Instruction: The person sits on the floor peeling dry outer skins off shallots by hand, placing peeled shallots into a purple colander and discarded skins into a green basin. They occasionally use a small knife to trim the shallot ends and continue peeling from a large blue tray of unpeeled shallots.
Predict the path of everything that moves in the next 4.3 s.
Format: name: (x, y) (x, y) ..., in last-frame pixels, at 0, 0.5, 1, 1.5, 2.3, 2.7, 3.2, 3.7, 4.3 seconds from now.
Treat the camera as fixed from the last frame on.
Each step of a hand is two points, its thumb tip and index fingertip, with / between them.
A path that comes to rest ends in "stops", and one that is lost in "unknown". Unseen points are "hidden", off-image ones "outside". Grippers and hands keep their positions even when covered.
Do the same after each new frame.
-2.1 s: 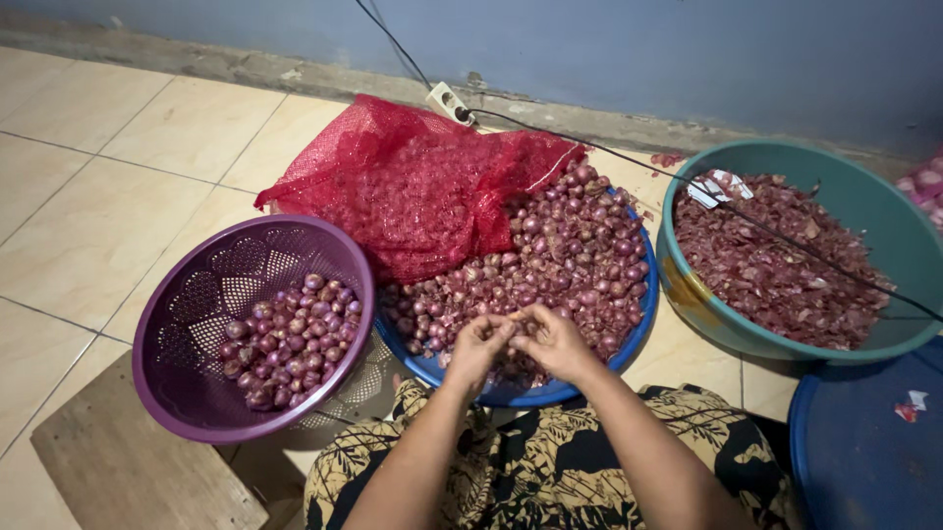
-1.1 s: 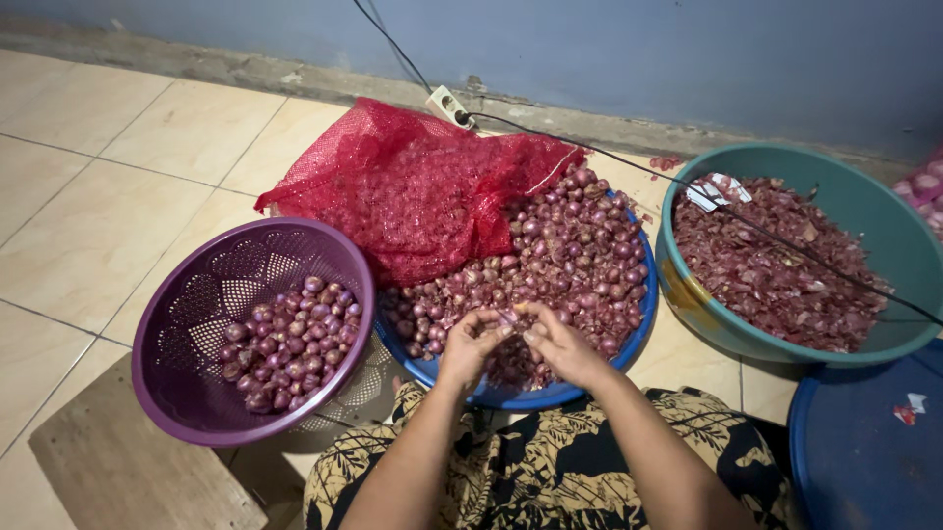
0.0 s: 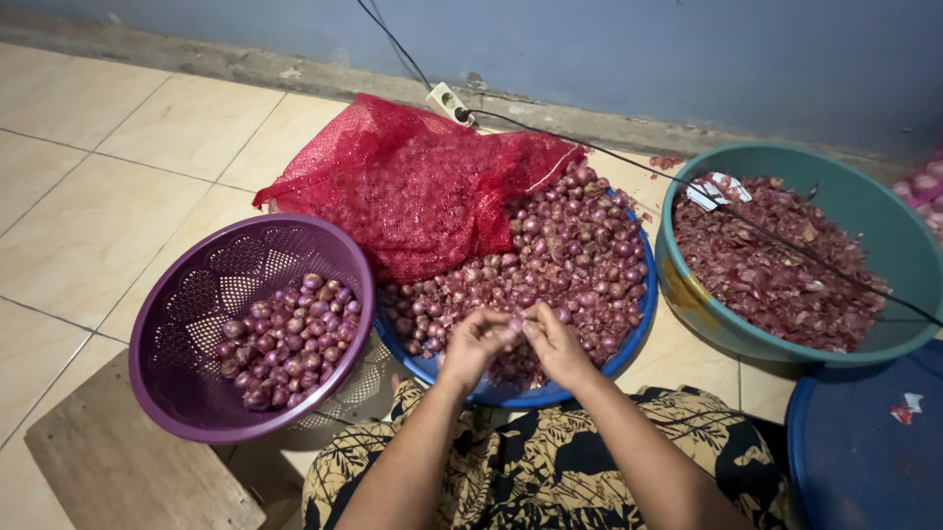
left hand: (510, 329)/(507, 317) (505, 327)/(504, 309) (506, 332)/(505, 313) (505, 328)/(506, 311) (503, 326)/(505, 312) (501, 325)/(505, 312) (503, 325)/(505, 311) (502, 324)/(498, 304) (494, 318)/(498, 307)

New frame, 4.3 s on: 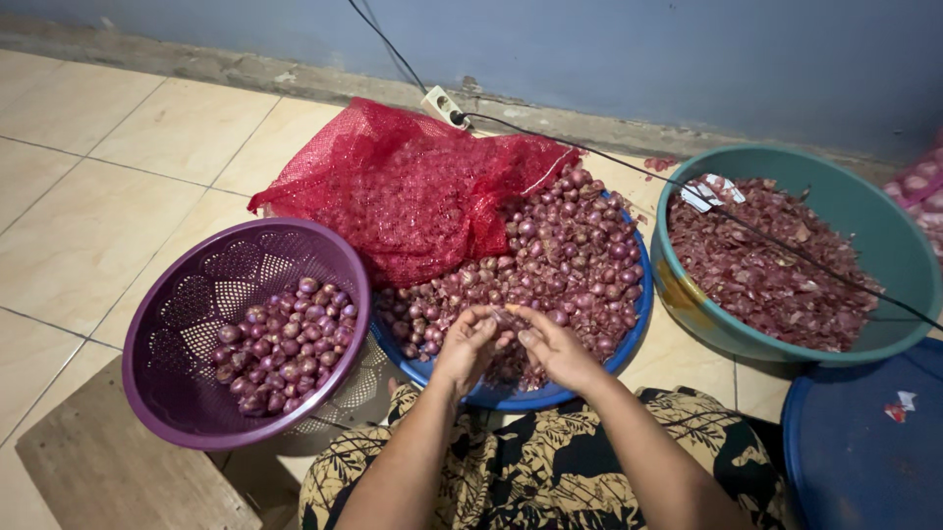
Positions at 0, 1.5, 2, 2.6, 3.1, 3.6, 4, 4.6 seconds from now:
small purple shallot: hidden hidden (470, 319) (510, 323) (506, 319) (500, 320) (516, 327) (508, 322)
left hand: (492, 321)/(496, 310) (458, 328)/(460, 321) (484, 322)/(477, 308) (502, 328)/(504, 316) (502, 324)/(504, 311) (496, 321)/(493, 314) (514, 336)/(514, 321) (501, 331)/(500, 310)
right hand: (525, 331)/(514, 309) (530, 334)/(539, 316) (522, 331)/(520, 312) (515, 329)/(518, 309) (531, 321)/(529, 304) (518, 330)/(512, 313) (536, 320)/(525, 314) (537, 324)/(523, 310)

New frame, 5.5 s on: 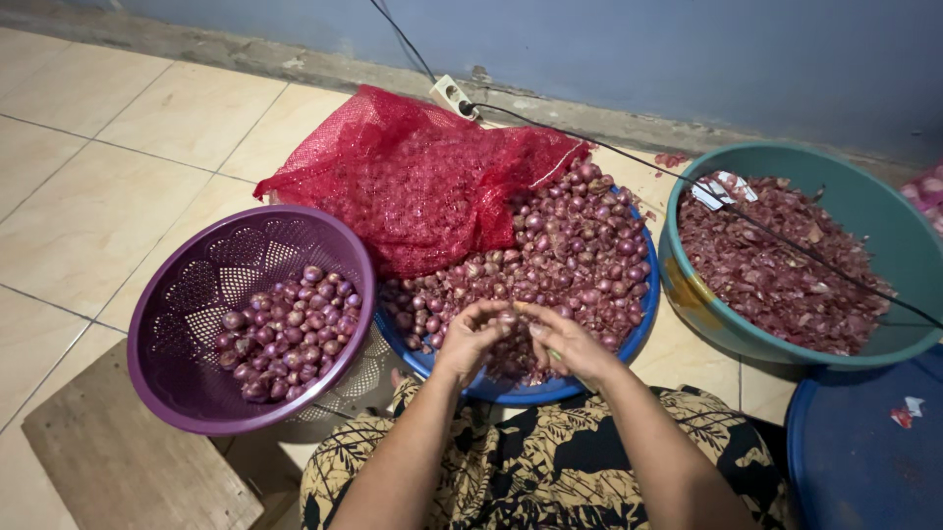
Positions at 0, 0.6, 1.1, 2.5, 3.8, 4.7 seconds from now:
left hand: (507, 326)/(504, 302) (500, 331)/(498, 308) (504, 331)/(498, 308) (464, 327)/(466, 323) (507, 318)/(509, 307) (500, 312)/(497, 296)
right hand: (535, 328)/(521, 307) (531, 325)/(518, 313) (530, 332)/(515, 320) (527, 323)/(524, 315) (515, 328)/(515, 310) (518, 328)/(516, 300)

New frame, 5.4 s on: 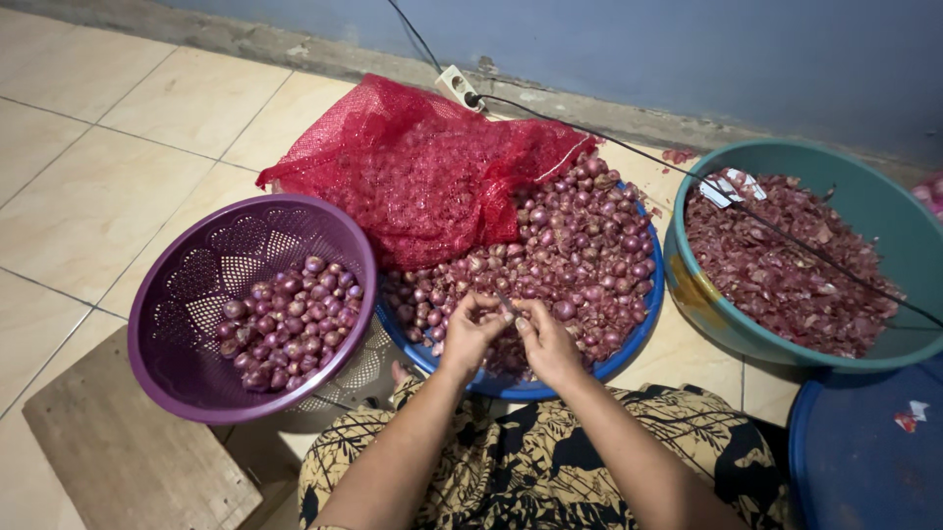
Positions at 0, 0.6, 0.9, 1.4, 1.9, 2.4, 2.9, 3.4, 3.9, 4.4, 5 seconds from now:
left hand: (510, 317)/(500, 303) (504, 313)/(506, 304) (499, 306)/(505, 302) (501, 307)/(503, 302) (498, 308)/(501, 300) (501, 309)/(503, 300) (501, 310)/(506, 296) (498, 306)/(498, 303) (501, 313)/(503, 298) (497, 308)/(498, 303) (434, 301)/(434, 295)
right hand: (521, 321)/(520, 307) (528, 319)/(517, 313) (539, 319)/(525, 305) (535, 322)/(523, 303) (532, 323)/(520, 303) (531, 323)/(519, 306) (534, 320)/(525, 301) (526, 323)/(515, 302) (533, 322)/(520, 301) (527, 321)/(516, 304) (538, 312)/(529, 300)

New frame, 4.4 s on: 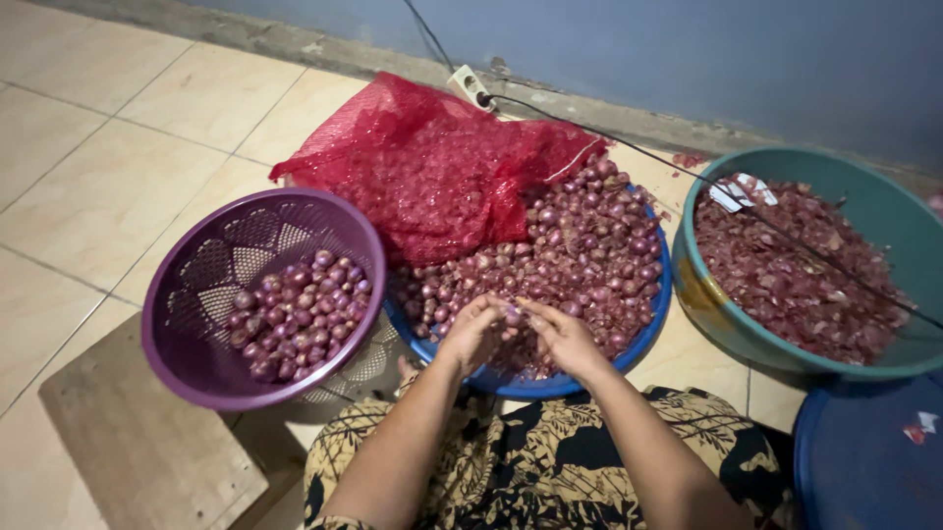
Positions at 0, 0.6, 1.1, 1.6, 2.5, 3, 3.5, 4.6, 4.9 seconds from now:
small purple shallot: hidden hidden (491, 314) (523, 308) stops
left hand: (504, 306)/(505, 302) (441, 298)/(441, 292) (506, 314)/(501, 312) (511, 314)/(511, 303) (520, 317)/(513, 315) (513, 311)/(512, 298) (522, 318)/(520, 311) (522, 318)/(512, 308) (520, 316)/(517, 301)

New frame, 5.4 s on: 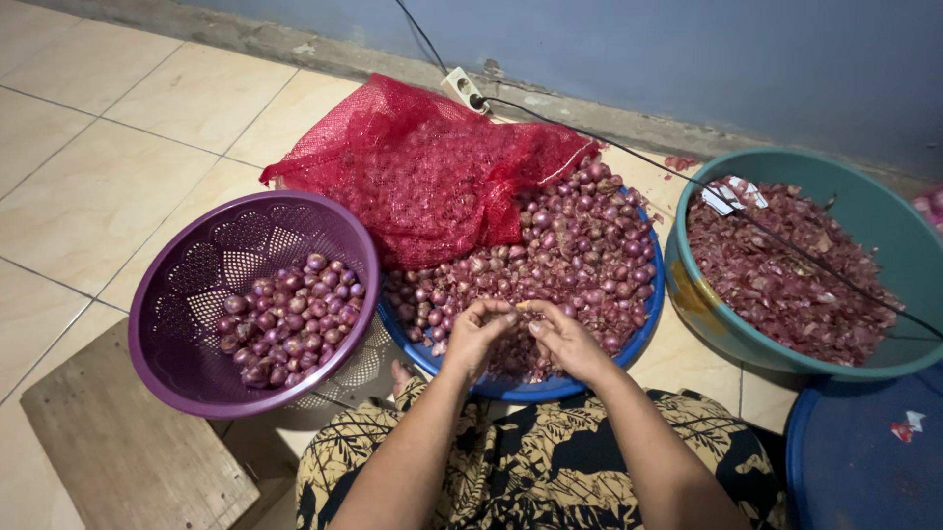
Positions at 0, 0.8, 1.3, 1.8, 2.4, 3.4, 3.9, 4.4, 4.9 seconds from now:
left hand: (508, 318)/(508, 307) (518, 327)/(514, 317) (442, 313)/(437, 296) (513, 346)/(510, 338) (515, 318)/(518, 311) (512, 315)/(507, 299) (520, 323)/(515, 310) (506, 309)/(506, 301) (516, 317)/(518, 308)

